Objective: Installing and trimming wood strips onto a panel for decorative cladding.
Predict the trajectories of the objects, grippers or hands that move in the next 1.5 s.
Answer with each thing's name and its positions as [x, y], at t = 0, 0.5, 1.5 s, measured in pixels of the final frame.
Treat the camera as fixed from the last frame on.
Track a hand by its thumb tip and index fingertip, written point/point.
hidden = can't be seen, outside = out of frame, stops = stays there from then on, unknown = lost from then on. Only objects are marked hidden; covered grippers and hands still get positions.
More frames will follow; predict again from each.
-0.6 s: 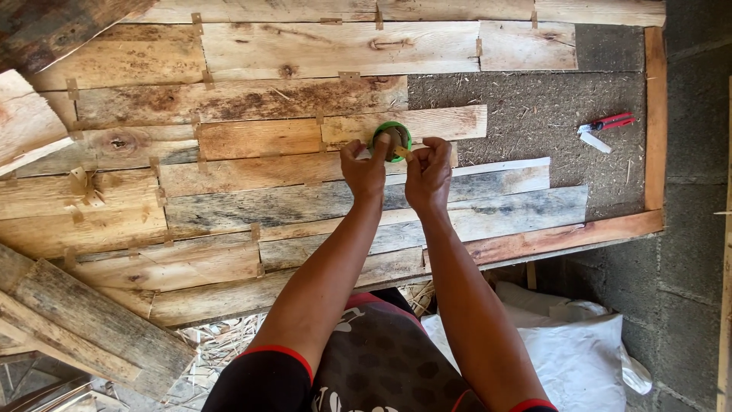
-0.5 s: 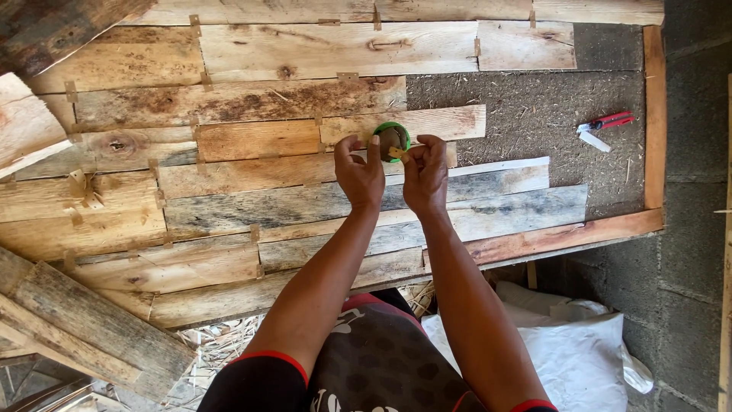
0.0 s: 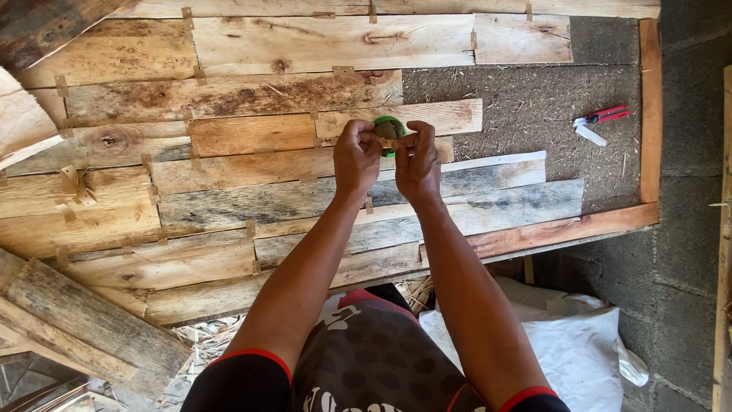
small strip of brown tape: [389, 143] [388, 141] [437, 199]
left hand: [382, 140]/[375, 128] [377, 136]/[370, 123] [422, 206]/[419, 200]
right hand: [399, 142]/[410, 125] [404, 162]/[399, 131] [443, 198]/[441, 198]

